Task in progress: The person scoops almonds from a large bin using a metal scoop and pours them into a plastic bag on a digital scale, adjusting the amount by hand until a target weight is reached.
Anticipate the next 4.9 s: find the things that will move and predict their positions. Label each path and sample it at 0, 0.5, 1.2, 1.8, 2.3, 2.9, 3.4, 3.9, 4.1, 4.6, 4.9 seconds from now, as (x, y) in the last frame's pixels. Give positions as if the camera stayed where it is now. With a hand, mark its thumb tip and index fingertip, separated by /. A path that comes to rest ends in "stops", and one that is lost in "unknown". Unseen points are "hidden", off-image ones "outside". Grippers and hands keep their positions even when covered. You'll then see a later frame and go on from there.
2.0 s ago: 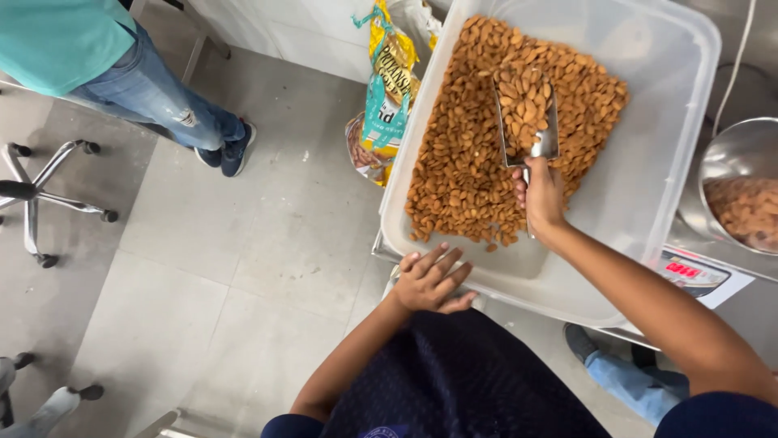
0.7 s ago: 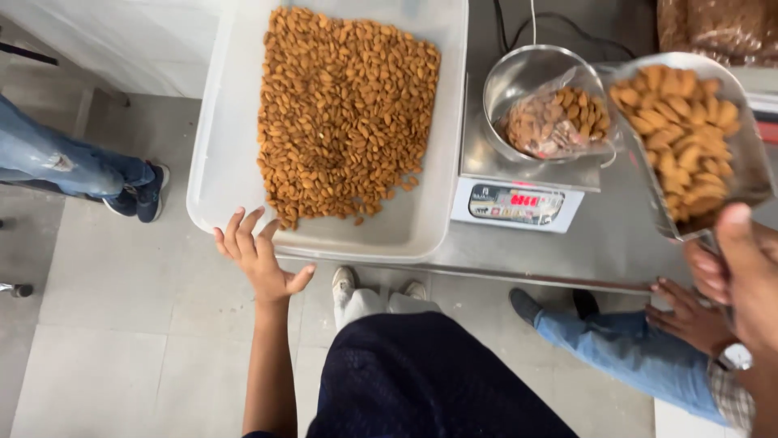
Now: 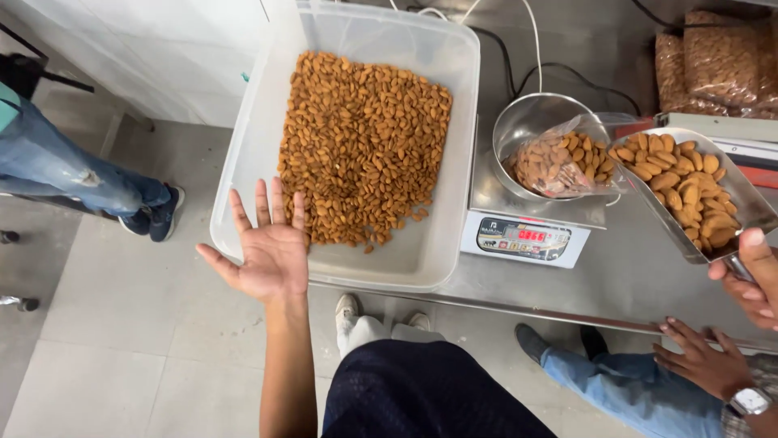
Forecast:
metal scoop: (693, 198) (690, 199) (694, 199) (694, 195) (704, 175) (696, 186) (702, 184) (694, 187) (696, 182) (701, 181) (693, 184)
left hand: (198, 249)/(236, 186) (205, 238)/(241, 176) (287, 244)/(258, 187) (305, 218)/(287, 184) (327, 209)/(316, 184) (379, 245)/(356, 223) (375, 243)/(361, 225) (377, 243)/(362, 225) (376, 244)/(363, 225) (376, 242)/(364, 222) (385, 235)/(367, 191)
right hand: (714, 329)/(686, 316) (706, 327)/(669, 321) (701, 325)/(677, 326) (698, 323)/(683, 325) (714, 324)/(675, 312) (707, 325)/(676, 319) (705, 322)/(666, 312) (705, 325)/(666, 317) (698, 329)/(674, 311) (699, 331)/(670, 324) (702, 326)/(694, 332)

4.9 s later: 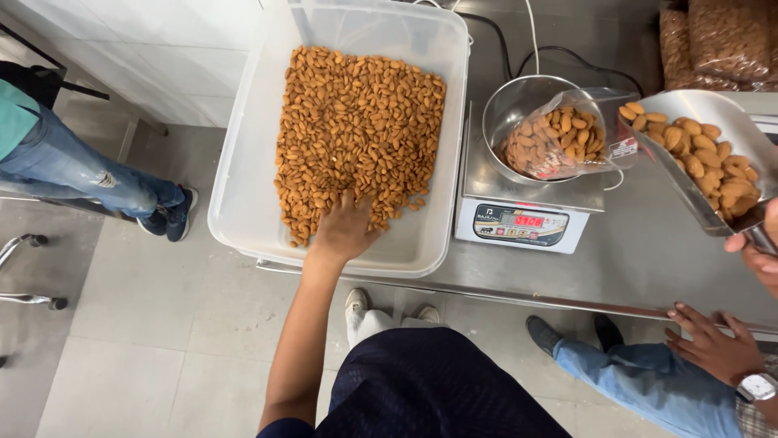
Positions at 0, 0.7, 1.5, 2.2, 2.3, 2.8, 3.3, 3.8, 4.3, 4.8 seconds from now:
metal scoop: (705, 164) (716, 159) (703, 175) (701, 165) (697, 154) (703, 151) (690, 152) (694, 147) (689, 136) (690, 140)
left hand: (385, 230)/(366, 187) (398, 193)/(328, 135) (392, 204)/(341, 144) (376, 239)/(360, 211) (376, 240)/(360, 212) (378, 238)/(363, 213) (377, 239)/(364, 210) stops
right hand: (720, 313)/(711, 319) (728, 311)/(688, 302) (711, 319)/(679, 310) (708, 316)/(682, 311) (710, 315)/(686, 315) (707, 315)/(688, 306) (696, 327)/(691, 310) (712, 318)/(694, 319) (716, 323)/(680, 310) (705, 373)/(667, 364)

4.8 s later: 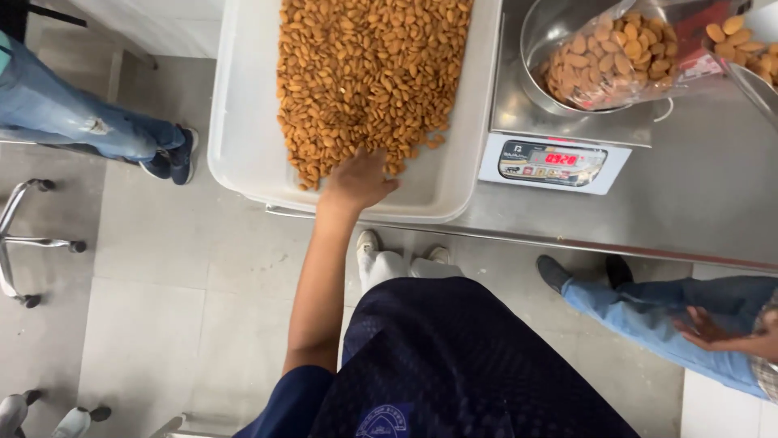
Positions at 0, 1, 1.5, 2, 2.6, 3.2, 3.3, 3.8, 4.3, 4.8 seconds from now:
metal scoop: (750, 58) hidden hidden outside outside outside outside outside outside (760, 119)
single almond: hidden hidden hidden hidden hidden hidden hidden hidden (570, 64) (477, 45)
left hand: (398, 185)/(382, 153) (371, 417)/(516, 386) (424, 419)/(532, 356) (488, 331)/(514, 254) (690, 41)/(689, 30) (664, 1)/(659, 2) (661, 1)/(651, 10) (663, 5)/(662, 0) (553, 88)/(560, 67) (468, 64)/(470, 43)

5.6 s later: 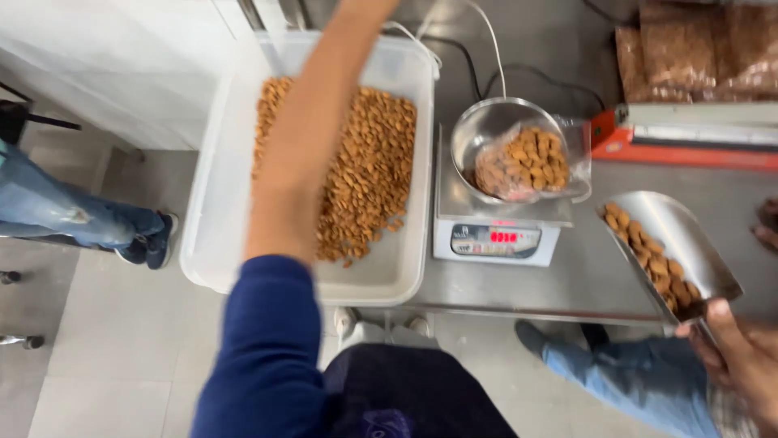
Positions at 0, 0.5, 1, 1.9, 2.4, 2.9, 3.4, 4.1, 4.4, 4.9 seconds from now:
metal scoop: (669, 255) (690, 204) (684, 168) (687, 159) (676, 160) (662, 162) (660, 156) (651, 166) (648, 145) (646, 148)
right hand: (720, 311)/(687, 335) (686, 384)/(685, 407) outside (711, 376)/(691, 354) unknown

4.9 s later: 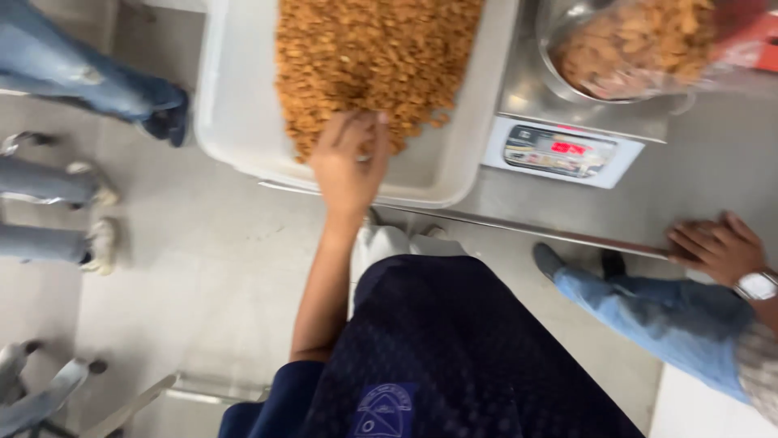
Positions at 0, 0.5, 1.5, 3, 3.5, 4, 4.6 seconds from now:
metal scoop: outside (777, 25) outside outside outside outside (775, 35)
left hand: (380, 116)/(372, 119) (366, 110)/(359, 109) (369, 106)/(362, 107) (360, 104)/(354, 110) (315, 141)/(218, 118) (255, 182)/(185, 140) (260, 173)/(184, 133)
right hand: (732, 211)/(704, 227) (725, 191)/(691, 208) (706, 203)/(704, 195) (698, 214)/(700, 199) unknown

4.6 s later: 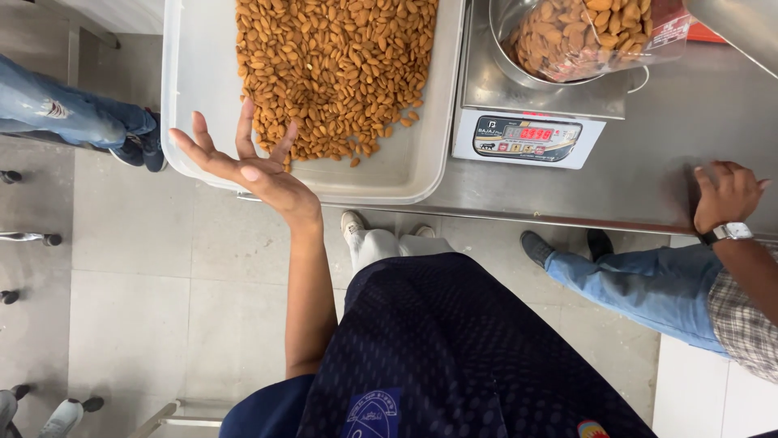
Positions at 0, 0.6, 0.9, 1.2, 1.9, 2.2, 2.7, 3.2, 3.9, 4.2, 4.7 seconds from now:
metal scoop: (742, 27) (747, 140) (426, 258) (390, 207) (373, 89) (419, 129) (372, 66) (433, 136) (399, 125) (375, 117) (375, 117)
left hand: (244, 172)/(168, 137) (257, 156)/(193, 122) (251, 156)/(193, 125) (233, 187)/(174, 150) (270, 184)/(240, 152) (263, 155)/(249, 134) (265, 158)/(255, 137) (264, 154)/(256, 136) (262, 151)/(250, 132) (246, 139)/(217, 114) (219, 131)/(162, 113)
right hand: (704, 180)/(701, 177) (738, 228)/(728, 238) (486, 295)/(492, 317) (439, 251)/(455, 264) (399, 127)/(401, 157) (432, 150)/(460, 165) (389, 102)/(414, 119) (449, 148)/(476, 164) (403, 160)/(402, 154) (402, 28)/(406, 13) outside

